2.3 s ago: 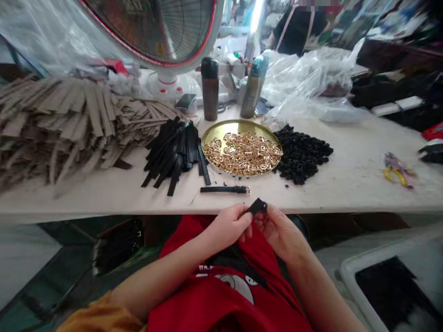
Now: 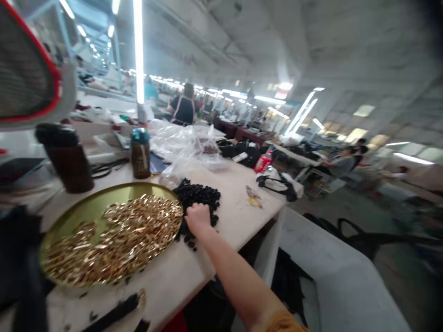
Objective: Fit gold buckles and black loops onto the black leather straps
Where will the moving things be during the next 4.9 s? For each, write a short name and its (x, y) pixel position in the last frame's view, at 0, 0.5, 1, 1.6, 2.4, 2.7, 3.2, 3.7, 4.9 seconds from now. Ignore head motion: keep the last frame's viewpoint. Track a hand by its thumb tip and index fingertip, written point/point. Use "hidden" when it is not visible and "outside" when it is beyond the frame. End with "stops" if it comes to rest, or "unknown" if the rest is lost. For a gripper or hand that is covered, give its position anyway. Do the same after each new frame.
black leather strap: hidden hidden outside outside (166, 287) (165, 284) (159, 293) outside (137, 321)
small black loop: hidden hidden (149, 325) outside (184, 257) hidden hidden hidden hidden
small black loop: hidden hidden hidden hidden hidden hidden (209, 221) (159, 321) hidden
right hand: (188, 217)/(192, 215) (191, 221)/(190, 212) (157, 321)/(160, 321) outside/(166, 319) (185, 258)/(183, 256) (211, 207)/(211, 206) (209, 218)/(207, 221) (161, 320)/(159, 308) (192, 207)/(192, 207)

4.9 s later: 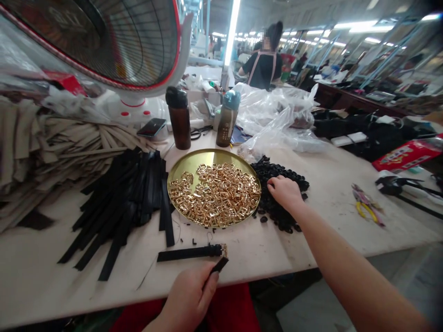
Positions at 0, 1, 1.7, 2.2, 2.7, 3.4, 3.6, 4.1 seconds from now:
black leather strap: (219, 266) (219, 268) (211, 274) (212, 303) (220, 311) (223, 298) (223, 289) (215, 264)
small black loop: hidden hidden (263, 229) (224, 291) (225, 309) (220, 302) (217, 293) (209, 268)
left hand: (215, 275)/(222, 272) (215, 277)/(222, 270) (211, 282)/(219, 287) (215, 314)/(227, 318) (217, 317)/outside (213, 318)/(215, 321) (211, 305)/(214, 277) (210, 282)/(213, 251)
right hand: (268, 185)/(268, 185) (271, 186)/(271, 187) (265, 225)/(256, 216) (228, 291)/(229, 296) (229, 308)/(228, 291) (224, 305)/(224, 303) (218, 302)/(219, 299) (212, 272)/(208, 269)

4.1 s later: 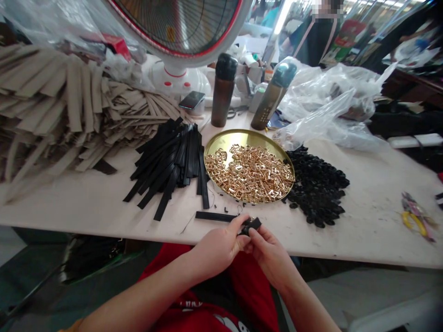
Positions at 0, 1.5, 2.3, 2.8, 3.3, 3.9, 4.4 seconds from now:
black leather strap: (251, 226) (244, 240) (244, 241) (247, 258) (251, 270) (255, 268) (261, 271)
gold buckle: hidden (252, 251) (252, 256) (253, 255) (250, 270) (251, 274) (248, 269)
left hand: (247, 237)/(248, 216) (252, 259)/(249, 254) (251, 259)/(246, 264) (245, 267)/(248, 266) (247, 281)/(248, 282) (253, 277)/(247, 283) (255, 278)/(247, 283)
right hand: (250, 230)/(244, 229) (252, 266)/(255, 256) (255, 261)/(250, 240) (258, 257)/(255, 249) (257, 269)/(258, 267) (258, 267)/(254, 266) (255, 273)/(253, 271)

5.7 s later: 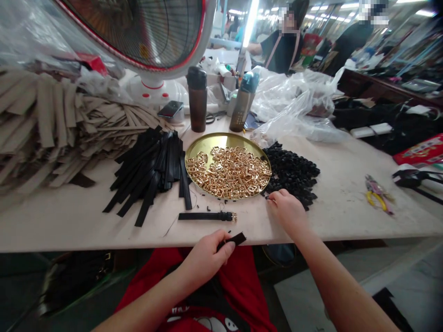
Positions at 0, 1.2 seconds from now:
black leather strap: (233, 242) (228, 261)
small black loop: (268, 197) (235, 257)
left hand: (235, 244)/(234, 249) (230, 270)/(231, 280)
right hand: (270, 200)/(269, 202) (238, 259)/(234, 253)

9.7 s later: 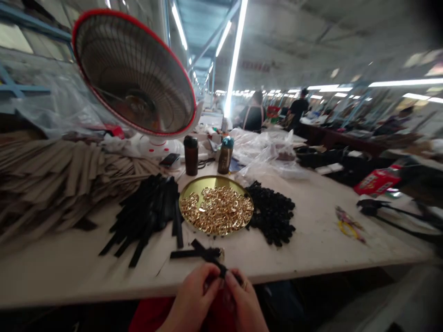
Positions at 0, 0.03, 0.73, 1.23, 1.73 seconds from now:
black leather strap: (213, 261) (215, 262) (209, 281) (214, 309) (213, 314)
gold buckle: hidden hidden (238, 302) (236, 326) (234, 323)
small black loop: (223, 271) (223, 271) (214, 286) (211, 309) (211, 313)
left hand: (217, 284)/(220, 280) (217, 284)/(220, 280) (206, 291)/(211, 287) (205, 316)/(207, 314) (206, 315)/(204, 318)
right hand: (228, 276)/(222, 278) (228, 276)/(222, 278) (220, 290)/(221, 290) (218, 316)/(214, 317) (217, 311)/(215, 322)

